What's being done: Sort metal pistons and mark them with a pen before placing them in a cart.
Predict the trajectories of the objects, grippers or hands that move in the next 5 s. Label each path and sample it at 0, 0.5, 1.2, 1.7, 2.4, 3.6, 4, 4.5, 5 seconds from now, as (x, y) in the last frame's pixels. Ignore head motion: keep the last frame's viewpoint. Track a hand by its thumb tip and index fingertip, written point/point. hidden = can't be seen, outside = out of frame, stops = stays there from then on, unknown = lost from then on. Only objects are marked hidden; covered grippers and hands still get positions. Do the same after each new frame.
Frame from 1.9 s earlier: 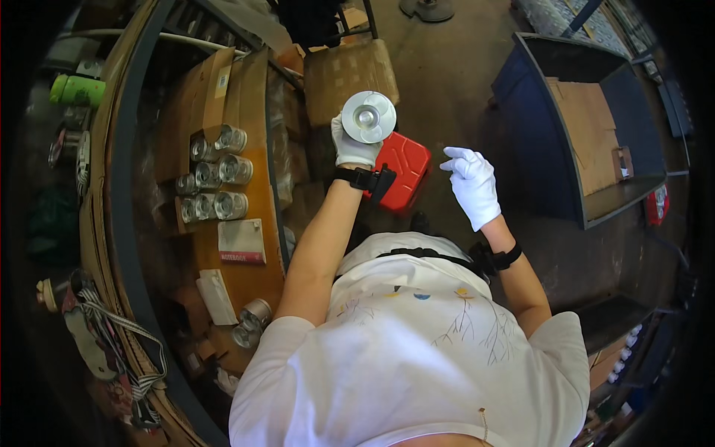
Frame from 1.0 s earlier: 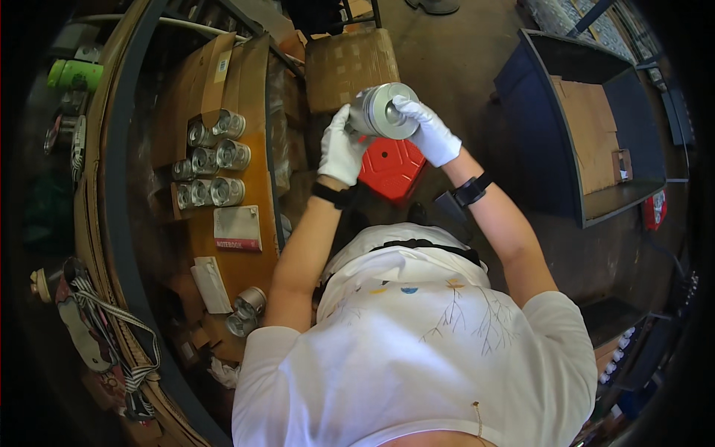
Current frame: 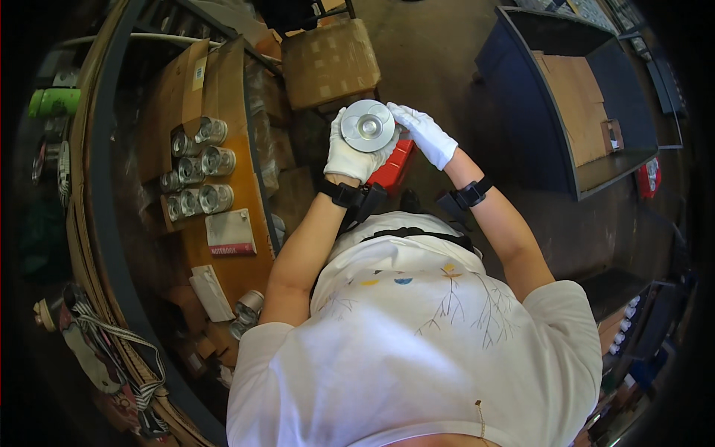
silver metal piston: (368, 126) (369, 123) (457, 64) (547, 55) (549, 60) (534, 63) (534, 56) (561, 58) (588, 71)
left hand: (344, 111)/(370, 104) (344, 108)/(374, 100) (425, 45)/(473, 55) (448, 56)/(477, 82) (519, 82)/(544, 54) (496, 71)/(545, 69) (501, 60)/(524, 48) (463, 58)/(484, 48) (466, 68)/(491, 60)
right hand: (394, 111)/(384, 107) (385, 89)/(370, 92) (446, 15)/(438, 33) (558, 15)/(544, 24) (567, 29)/(552, 29) (540, 12)/(522, 15) (549, 12)/(532, 18) (584, 25)/(569, 24) (618, 54)/(604, 43)

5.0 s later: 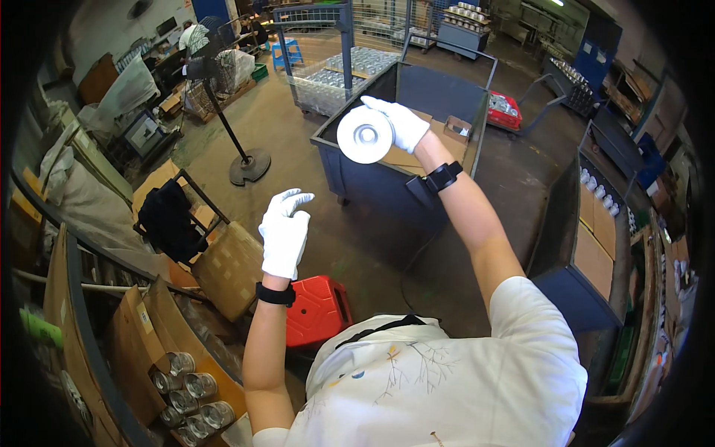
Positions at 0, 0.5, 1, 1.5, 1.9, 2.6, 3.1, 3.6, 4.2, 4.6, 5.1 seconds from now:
silver metal piston: (365, 135) (374, 136) (382, 134) (403, 136) (414, 149) (422, 168) (357, 202) (334, 236) (317, 248) (314, 253) (286, 277)
left hand: (297, 216)/(307, 198) (292, 232)/(302, 214) (290, 239)/(300, 222) (294, 242)/(304, 226) (296, 250)/(304, 235) (306, 251)/(314, 239) (343, 197)/(350, 194) (330, 222)/(322, 215) (308, 234)/(309, 230) (307, 239)/(311, 238) (276, 266)/(279, 264)
right hand: (369, 100)/(358, 105) (403, 116)/(386, 112) (420, 123)/(401, 115) (435, 138)/(416, 124) (440, 154)/(423, 138) (442, 174)/(426, 158) (379, 196)/(359, 189) (340, 235)/(335, 238) (328, 245)/(321, 248) (325, 256)/(314, 261) (306, 273)/(299, 290)

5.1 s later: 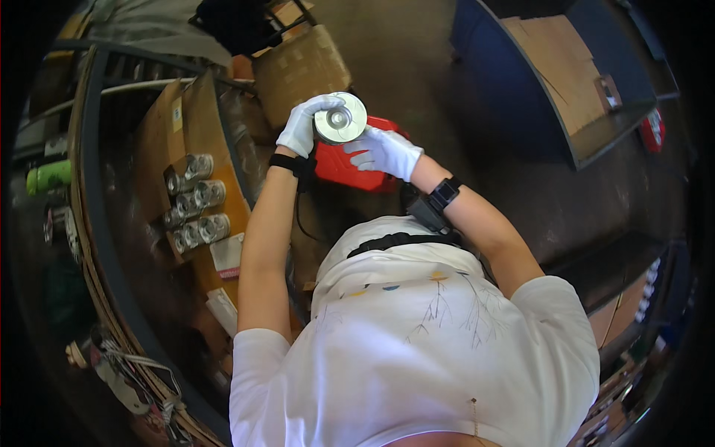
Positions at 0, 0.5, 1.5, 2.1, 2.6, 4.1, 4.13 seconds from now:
silver metal piston: (340, 118) (266, 179) (246, 216) (246, 225) (243, 230) (278, 228) (278, 232)
left hand: (332, 102)/(339, 100) (254, 170)/(254, 165) (235, 208)/(228, 206) (234, 218)/(232, 209) (232, 223)/(235, 216) (269, 223)/(271, 211) (272, 226)/(272, 211)
right hand: (366, 124)/(350, 136) (460, 175)/(462, 176) (466, 177)/(467, 183) stops

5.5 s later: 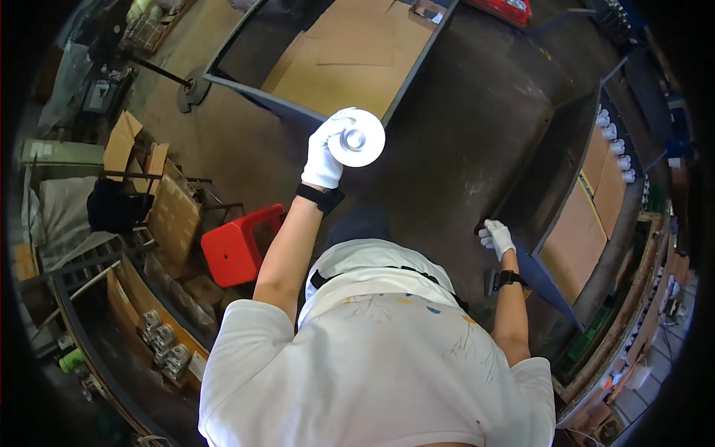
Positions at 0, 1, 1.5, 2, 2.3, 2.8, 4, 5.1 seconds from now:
silver metal piston: (356, 137) (439, 16) outside outside outside (431, 2) (433, 0) outside
left hand: (341, 122)/(351, 112) (424, 4)/(425, 4) outside outside outside (419, 1)/(418, 5) outside/(428, 13) outside
right hand: (487, 222)/(483, 224) (532, 96)/(530, 102) (496, 35)/(496, 41) outside outside (438, 16)/(443, 17) (424, 26)/(423, 27) outside

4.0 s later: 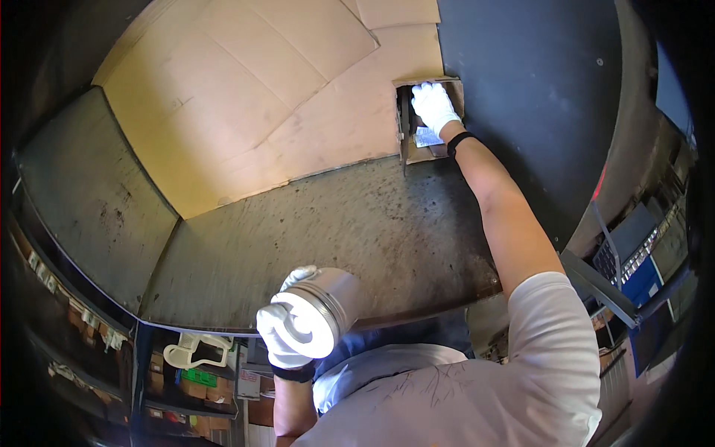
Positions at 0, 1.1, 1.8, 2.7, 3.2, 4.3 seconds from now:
silver metal piston: (314, 313) (243, 358) (238, 368) (253, 357) (252, 349) (246, 384)
thin dark pen-like tool: hidden (396, 299) (309, 426) (376, 375) (357, 361) hidden
left hand: (261, 308)/(306, 271) (213, 354)/(222, 342) (214, 371)/(224, 353) (221, 352)/(231, 343) (225, 343)/(229, 333) (213, 390)/(220, 371)
right hand: (417, 102)/(418, 97) (386, 317)/(393, 283) (309, 422)/(303, 427) (383, 384)/(391, 377) (374, 377)/(383, 370) (445, 157)/(452, 139)

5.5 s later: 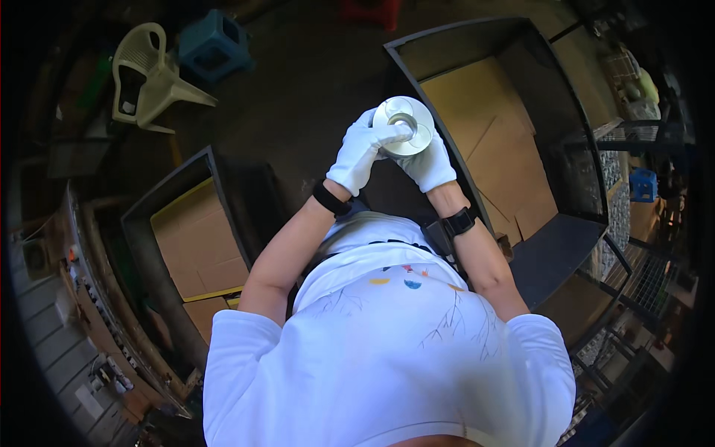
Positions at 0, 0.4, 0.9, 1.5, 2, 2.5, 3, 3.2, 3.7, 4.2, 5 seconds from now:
silver metal piston: (402, 127) (367, 116) (356, 63) (321, 20) outside outside outside outside outside outside outside
left hand: (402, 126)/(398, 113) (360, 114)/(354, 97) (326, 52)/(338, 51) (292, 3)/(313, 9) outside outside outside outside outside outside outside
right hand: (423, 119)/(400, 112) (386, 93)/(366, 96) (370, 46)/(355, 50) (335, 14)/(321, 15) outside outside outside outside outside outside outside

